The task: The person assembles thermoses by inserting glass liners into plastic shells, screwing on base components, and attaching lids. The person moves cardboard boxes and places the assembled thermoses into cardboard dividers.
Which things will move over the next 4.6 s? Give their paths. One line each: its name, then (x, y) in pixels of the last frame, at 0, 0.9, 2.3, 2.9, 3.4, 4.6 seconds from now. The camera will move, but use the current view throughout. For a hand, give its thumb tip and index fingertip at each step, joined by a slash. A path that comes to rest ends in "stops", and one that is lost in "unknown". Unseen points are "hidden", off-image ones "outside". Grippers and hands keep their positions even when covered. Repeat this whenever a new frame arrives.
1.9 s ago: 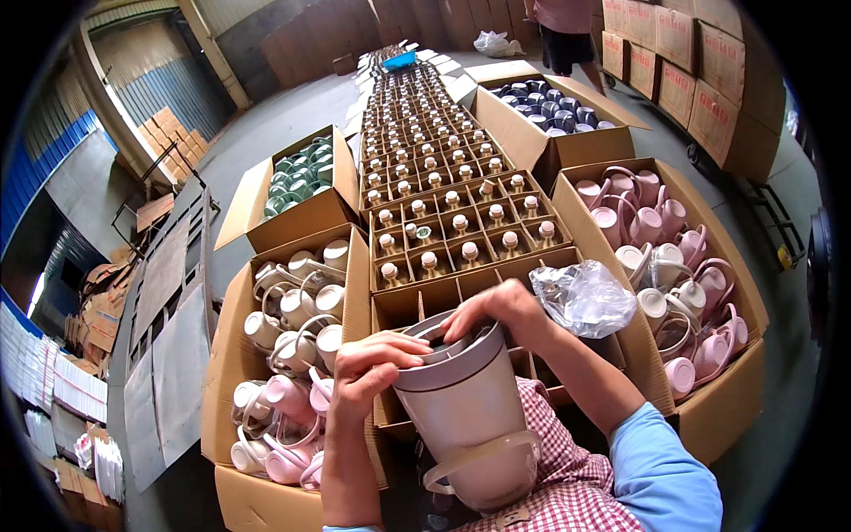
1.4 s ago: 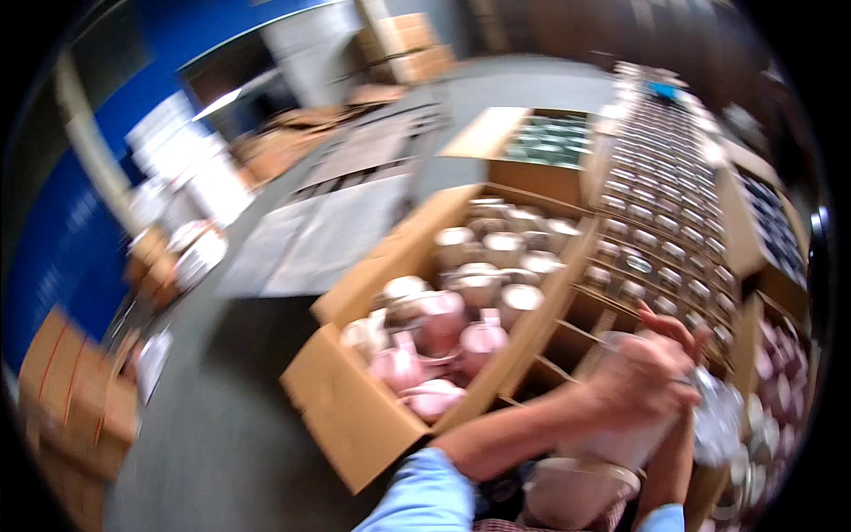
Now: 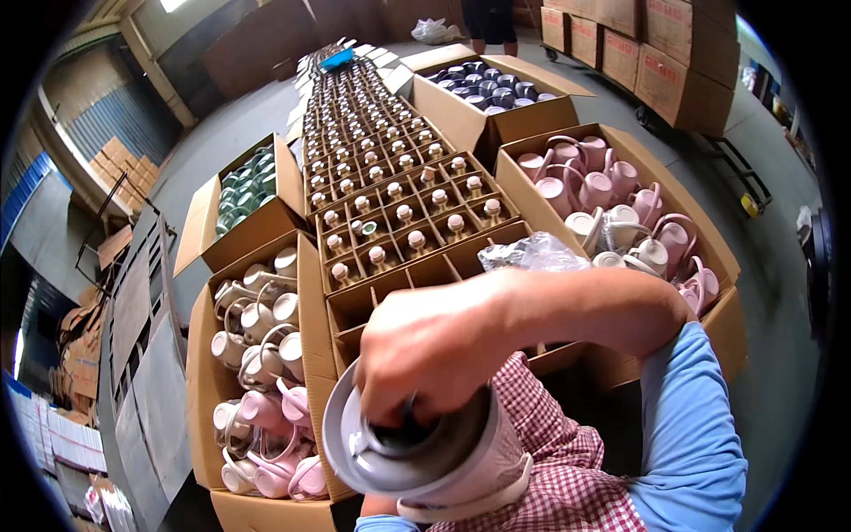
white thermos shell: (452, 459) (465, 404) (432, 402) (398, 381) (404, 411) (206, 365)
grey thermos base: (399, 432) (438, 339) (409, 339) (366, 320) (324, 378) hidden
clear plastic bag: (535, 255) (535, 255) (394, 260) (357, 316) (337, 366) (177, 395)
left hand: (391, 379)/(425, 371) (400, 418)/(400, 398) (398, 296)/(364, 273) (340, 412)/(334, 422) (339, 393)/(342, 392) (240, 371)/(211, 372)
right hand: (425, 415)/(400, 405) (462, 349)/(447, 352) (437, 263)/(435, 267) (476, 379)/(467, 376) (542, 459)/(516, 447) (208, 397)/(200, 387)

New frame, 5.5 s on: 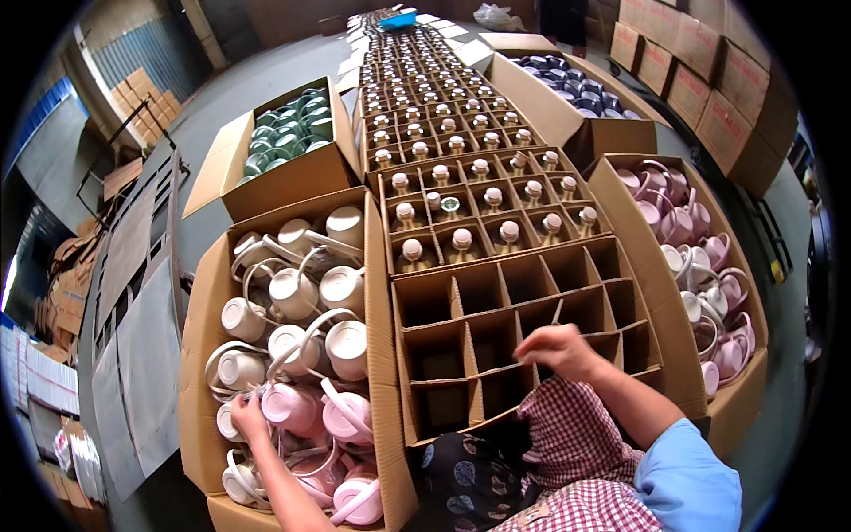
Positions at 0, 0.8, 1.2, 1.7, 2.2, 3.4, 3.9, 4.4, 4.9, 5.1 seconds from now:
empty cardboard box with dividers: (512, 332) (528, 316) (703, 237) (247, 352) (236, 356) (247, 475) (245, 437) (236, 486) (248, 446) (311, 366)
white foam sheet: hidden hidden hidden hidden hidden hidden (419, 462) (419, 462) (648, 504) (673, 338)
left hand: (262, 391)/(256, 391) (420, 433)/(418, 431) unknown
right hand: (530, 358)/(524, 353) (642, 377)/(643, 376) unknown

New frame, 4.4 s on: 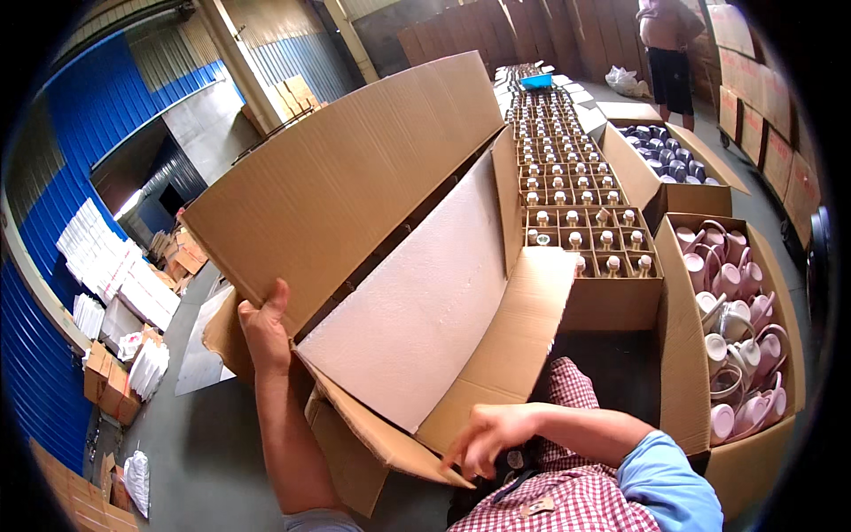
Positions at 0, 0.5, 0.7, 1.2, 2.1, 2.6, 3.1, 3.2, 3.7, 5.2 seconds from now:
empty cardboard box with dividers: (386, 273) (391, 277) (430, 277) (423, 312) (472, 319) (426, 316) (238, 262) (278, 280) stops
white foam sheet: (412, 306) (550, 316) (641, 307) (602, 266) (249, 513) (249, 513) (249, 513) (249, 513) (249, 513) hidden
left hand: (283, 279)/(285, 274) (299, 268)/(300, 266) (424, 255)/(403, 245) (470, 278)/(492, 262) (354, 393)/(356, 393) (367, 402)/(361, 394) (223, 333)/(218, 341) (258, 325)/(251, 325) (444, 351)/(432, 340) (439, 360)/(426, 354)
right hand: (468, 374)/(443, 394) (585, 263)/(579, 265) (737, 313)/(738, 305) (724, 313)/(725, 305) (600, 309)/(596, 307) (600, 285)/(586, 283) (478, 260)/(474, 251) (531, 299)/(528, 298) (595, 426)/(595, 430) (666, 211)/(665, 211)

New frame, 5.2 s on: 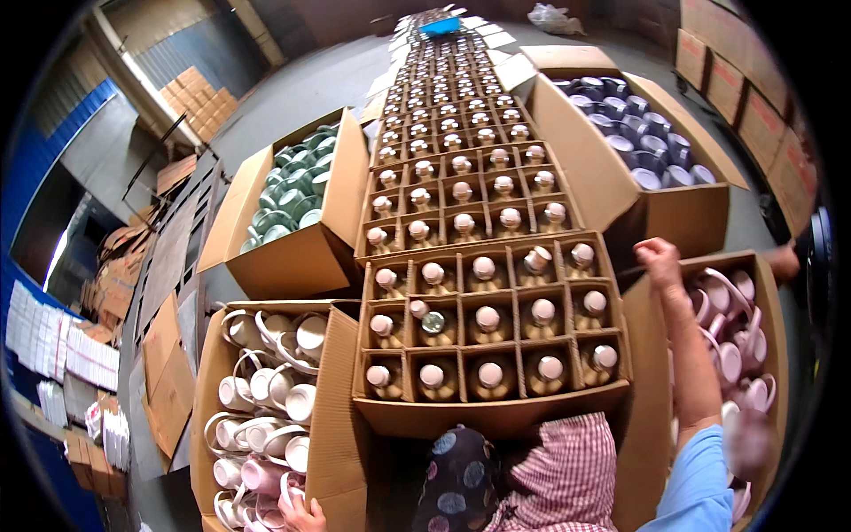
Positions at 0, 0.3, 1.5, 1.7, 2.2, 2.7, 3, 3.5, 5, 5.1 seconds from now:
cardboard box of purple thermoses: (625, 149) (612, 146) (645, 167) (644, 165) (655, 185) (669, 232) (658, 219) stops
purple thermos shell: hidden hidden hidden hidden hidden (676, 321) (676, 321) (743, 299) (418, 517) (430, 519)
clear plastic bag: hidden hidden hidden hidden hidden hidden hidden (716, 298) (697, 341) (697, 341)
left hand: (314, 501)/(299, 495) (313, 506)/(297, 501) (305, 499)/(288, 489) (303, 505)/(287, 495) (307, 498)/(289, 491) (309, 492)/(291, 487) (309, 490)/(291, 485) (373, 439)/(367, 421) (294, 412)/(366, 351) (257, 448)/(287, 377)
right hand: (638, 250)/(636, 246) (642, 198)/(654, 186) (625, 213)/(638, 201) (648, 218)/(656, 205) (651, 270)/(659, 259) (658, 345)/(662, 340) (678, 299)/(696, 264) (780, 235)/(788, 233) (452, 388)/(411, 378) (474, 328)/(447, 300)

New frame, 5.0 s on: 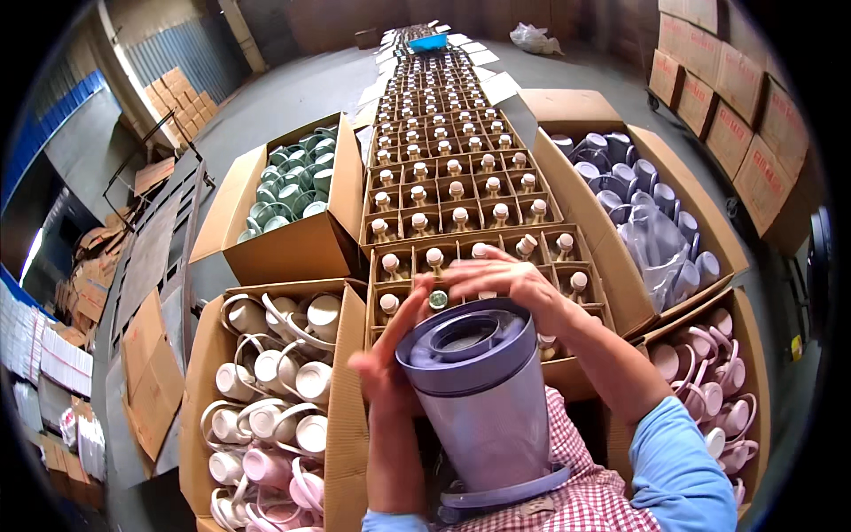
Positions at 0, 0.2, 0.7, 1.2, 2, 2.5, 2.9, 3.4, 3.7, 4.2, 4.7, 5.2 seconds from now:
purple thermos base: (465, 343) (474, 343) (393, 270) (419, 291) (329, 353) (381, 271) (452, 336) (474, 337) (474, 328) (472, 334) (476, 337) (489, 328)
silvery glass liner: hidden hidden (545, 332) (553, 303) (500, 323) (461, 374) (488, 375) hidden hidden hidden hidden hidden
left hand: (351, 346)/(417, 286) (313, 386)/(356, 302) (337, 251)/(359, 233) (416, 306)/(440, 298) (387, 339)/(429, 339) (347, 292)/(378, 254) (451, 397)/(424, 323) (492, 382)/(472, 341) (477, 356)/(464, 334) (488, 363)/(483, 337) (471, 361)/(464, 341) (524, 357)/(509, 324)
right hand: (504, 297)/(457, 307) (505, 262)/(477, 247) (501, 285)/(500, 286) (554, 282)/(541, 254) (522, 329)/(464, 277) (481, 387)/(467, 363) (487, 248)/(461, 287) (500, 285)/(490, 311) (521, 240)/(464, 255) (548, 252)/(456, 269) (556, 259)/(461, 264) (546, 247)/(451, 274)

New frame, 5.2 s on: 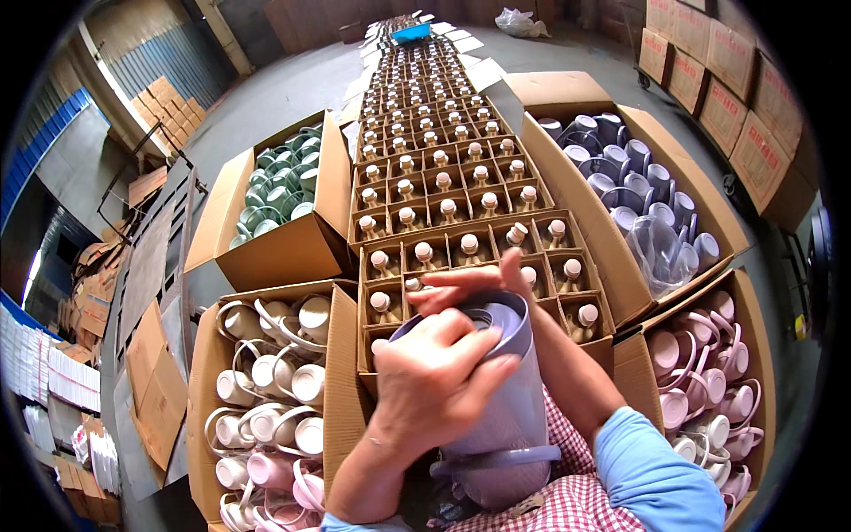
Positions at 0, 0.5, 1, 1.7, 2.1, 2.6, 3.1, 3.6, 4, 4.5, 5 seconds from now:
purple thermos shell: (495, 426) (495, 426) (495, 426) (495, 446) (546, 436) (560, 433) (565, 404) (569, 401) (536, 406) (528, 408) (528, 408)
purple thermos base: (472, 330) (445, 349) (450, 336) (483, 401) (616, 372) (652, 369) (609, 322) (607, 325) (541, 325) (531, 327) (531, 327)
clear plastic bag: (662, 255) (662, 255) (662, 255) (662, 255) (662, 255) (662, 255) (662, 255) (662, 255) (662, 255) (592, 245) (517, 317)
left hand: (499, 365)/(483, 332) (450, 386)/(452, 357) (445, 386)/(450, 345) (456, 336)/(477, 327) (498, 372)/(507, 365) (493, 413)/(492, 393) (501, 418)/(489, 403) (502, 419)/(493, 409) (471, 416)/(460, 403) (508, 276)/(496, 254) (450, 440)/(445, 433)
right hand: (521, 247)/(427, 280) (527, 263)/(430, 290) (470, 267)/(452, 289) (490, 389)/(471, 373) (579, 347)/(578, 337) (607, 372)/(592, 361) (588, 330)/(580, 320) (575, 327)/(578, 311) (651, 238)/(663, 205) (522, 236)/(519, 244) (611, 384)/(609, 376)

